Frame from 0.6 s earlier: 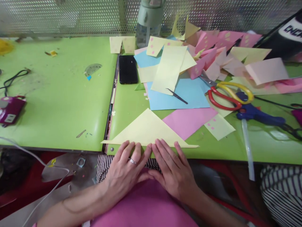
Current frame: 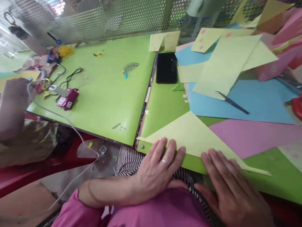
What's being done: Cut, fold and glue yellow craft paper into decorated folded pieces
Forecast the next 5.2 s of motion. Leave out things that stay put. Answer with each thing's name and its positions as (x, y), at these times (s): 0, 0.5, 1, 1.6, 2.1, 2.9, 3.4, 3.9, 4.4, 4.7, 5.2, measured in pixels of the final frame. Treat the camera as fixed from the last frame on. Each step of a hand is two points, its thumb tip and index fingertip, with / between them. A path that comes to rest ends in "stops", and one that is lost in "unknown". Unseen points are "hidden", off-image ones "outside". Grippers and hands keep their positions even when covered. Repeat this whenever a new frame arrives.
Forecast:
yellow paper triangle: (189, 136) (192, 135) (193, 135) (192, 139) (190, 152) (231, 102) (253, 140) (245, 124) (243, 137) (253, 125) (270, 151)
left hand: (188, 188)/(183, 148) (161, 176)/(146, 137) (184, 179)/(180, 149) (156, 168)/(154, 142) (175, 165)/(183, 159) (237, 101)/(215, 108) (269, 146)/(232, 142) (249, 111)/(221, 108) (271, 132)/(236, 117) (252, 135)/(242, 134) (233, 146)/(218, 149)
right hand: (193, 180)/(203, 155) (194, 175)/(207, 154) (174, 185)/(192, 155) (224, 191)/(260, 170) (256, 196)/(246, 191) unknown

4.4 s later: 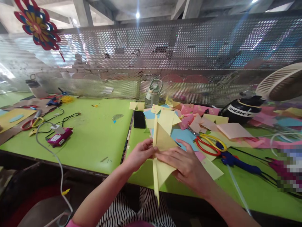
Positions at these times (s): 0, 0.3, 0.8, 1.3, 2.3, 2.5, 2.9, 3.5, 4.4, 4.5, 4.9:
yellow paper triangle: (163, 151) (167, 147) (171, 157) (173, 161) (171, 172) (170, 172) (164, 167) (153, 154) (154, 161) (155, 157) (155, 154)
left hand: (163, 146)/(162, 144) (161, 148)/(166, 152) (163, 158)/(163, 164) (163, 162)/(163, 170) (164, 162)/(168, 166) (163, 160)/(166, 167) (159, 151)/(157, 157) (136, 144)/(137, 147) (142, 160)/(142, 151) (152, 165)/(148, 150) (154, 160)/(151, 158)
right hand: (168, 161)/(156, 159) (164, 151)/(166, 149) (170, 144)/(174, 131) (168, 144)/(174, 150) (167, 149)/(170, 157) (167, 149)/(170, 157) (165, 150)/(162, 151) (167, 172)/(172, 159) (180, 171)/(184, 162) (180, 169)/(184, 161) (177, 165)/(181, 160)

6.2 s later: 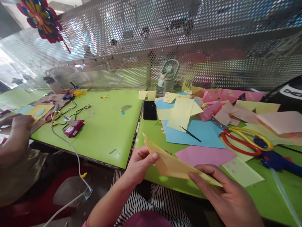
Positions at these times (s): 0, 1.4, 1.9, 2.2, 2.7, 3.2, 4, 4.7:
yellow paper triangle: (172, 166) (168, 165) (166, 153) (166, 151) (176, 174) (180, 171) (177, 168) (181, 180)
left hand: (158, 153)/(161, 152) (149, 150)/(149, 152) (151, 141)/(149, 143) (145, 136)/(143, 139) (185, 184)/(182, 157) (181, 170)/(161, 175) (177, 168)/(172, 173) (181, 175)/(167, 180)
right hand: (189, 173)/(191, 173) (203, 169)/(194, 168) (193, 149)/(188, 151) (195, 150)/(190, 151) (190, 156)/(183, 161) (183, 162)/(190, 171) (185, 168)/(199, 186) (186, 165)/(197, 177)

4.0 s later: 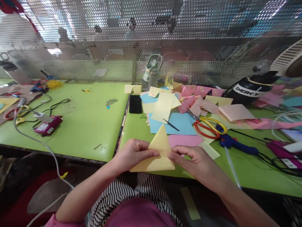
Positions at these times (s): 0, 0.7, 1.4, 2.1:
yellow paper triangle: (159, 154) (162, 163) (161, 170) (178, 135)
left hand: (159, 154)/(155, 159) (163, 159)/(151, 166) (166, 157)/(162, 154) (139, 119)/(145, 121)
right hand: (166, 153)/(176, 166) (167, 149)/(175, 159) (166, 150)/(181, 162) (180, 141)/(177, 148)

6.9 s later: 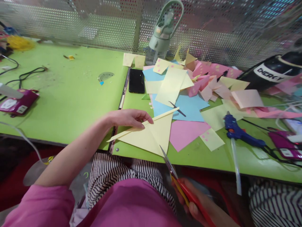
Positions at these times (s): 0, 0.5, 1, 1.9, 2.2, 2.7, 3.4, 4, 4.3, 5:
yellow paper triangle: (153, 135) (153, 135) (153, 135) (153, 136) (153, 137) (152, 136) (153, 137) (154, 140) (153, 140) (154, 143)
scissors with red and yellow handles: hidden (177, 182) (177, 182) (175, 177) (173, 174) (173, 173) (173, 172) stops
left hand: (144, 129)/(153, 125) (144, 129)/(152, 125) (143, 129)/(153, 125) (143, 129)/(153, 126) (143, 130)/(153, 126) (143, 130)/(153, 127) (143, 131)/(154, 128) (145, 133)/(155, 130) (145, 133)/(155, 130) (147, 135)/(156, 132)

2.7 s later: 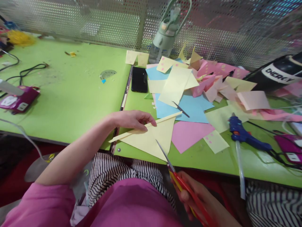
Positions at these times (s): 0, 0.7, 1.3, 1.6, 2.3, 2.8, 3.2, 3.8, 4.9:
yellow paper triangle: (155, 137) (155, 138) (157, 141) (156, 141) (157, 144) (157, 144) (157, 145) (157, 145) (151, 132)
scissors with red and yellow handles: (175, 175) (175, 174) (175, 174) (175, 174) (175, 173) (175, 173) (174, 172) (174, 173) (199, 135)
left hand: (146, 131)/(156, 127) (146, 132)/(157, 128) (147, 134)/(158, 131) (148, 134)/(158, 130) (150, 136)/(160, 133) (149, 136)/(160, 133) (150, 138)/(160, 134) (150, 138)/(160, 134) (146, 165)/(151, 146)
right hand: (173, 181)/(173, 183) (171, 181)/(172, 182) (174, 183)/(170, 182) (174, 166)/(170, 181) (173, 178)/(169, 181) (175, 166)/(169, 181) (172, 178)/(169, 181) (169, 180)/(168, 177) (192, 146)/(192, 133)

